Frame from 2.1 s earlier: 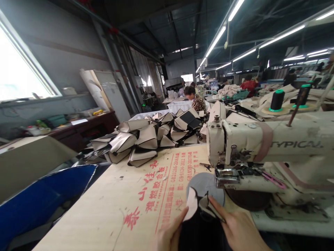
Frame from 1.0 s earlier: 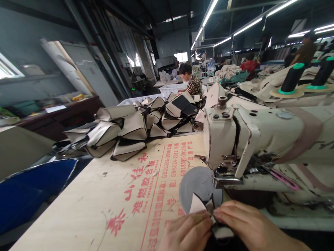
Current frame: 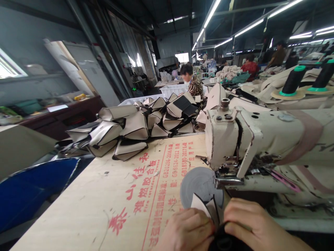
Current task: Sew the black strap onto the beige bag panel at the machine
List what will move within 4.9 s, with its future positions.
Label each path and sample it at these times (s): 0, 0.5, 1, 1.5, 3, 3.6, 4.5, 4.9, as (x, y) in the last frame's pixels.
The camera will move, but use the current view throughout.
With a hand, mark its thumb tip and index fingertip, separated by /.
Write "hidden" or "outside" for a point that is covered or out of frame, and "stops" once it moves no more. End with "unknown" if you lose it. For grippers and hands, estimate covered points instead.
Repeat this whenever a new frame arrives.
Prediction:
beige bag with black lining and strap: (217, 229) (212, 231) (210, 236) (206, 242) (207, 230) (208, 233) (205, 245) (201, 233)
left hand: (214, 237)/(218, 236) (205, 223)/(207, 216) (202, 216)/(211, 212) (185, 225)/(205, 217) (196, 214)/(205, 205) (198, 212)/(204, 213) (194, 222)/(198, 206) (200, 181)/(198, 193)
right hand: (224, 226)/(226, 232) (216, 211)/(223, 217) (227, 219)/(211, 204) (227, 221)/(204, 211) (221, 210)/(203, 202) (214, 207)/(208, 211) (212, 202)/(213, 212) (219, 200)/(217, 211)

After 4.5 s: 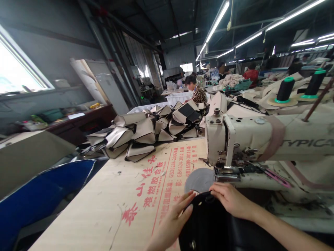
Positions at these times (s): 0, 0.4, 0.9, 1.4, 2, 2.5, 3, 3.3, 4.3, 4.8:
beige bag with black lining and strap: (204, 223) (201, 215) (195, 191) (183, 191) (182, 194) (182, 189) (180, 189) (182, 189) (181, 191) (182, 193)
left hand: (195, 205)/(199, 195) (201, 174)/(199, 184) unknown
right hand: (210, 190)/(211, 199) (216, 189)/(215, 199) (217, 175)/(207, 182) (217, 174)/(213, 181) (217, 175)/(212, 180) (217, 174)/(212, 178) unknown

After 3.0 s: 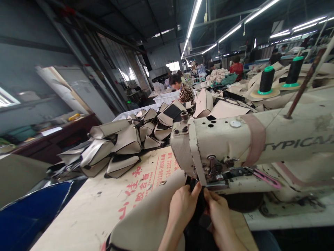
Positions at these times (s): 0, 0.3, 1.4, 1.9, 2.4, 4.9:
beige bag with black lining and strap: (161, 218) (162, 218) (163, 218) (163, 223) (162, 224) (164, 228)
left hand: (198, 183)/(195, 199) (198, 183)/(195, 201) (197, 182)/(194, 198) (197, 184)/(194, 201) (196, 185)/(191, 202) (191, 182)/(190, 189)

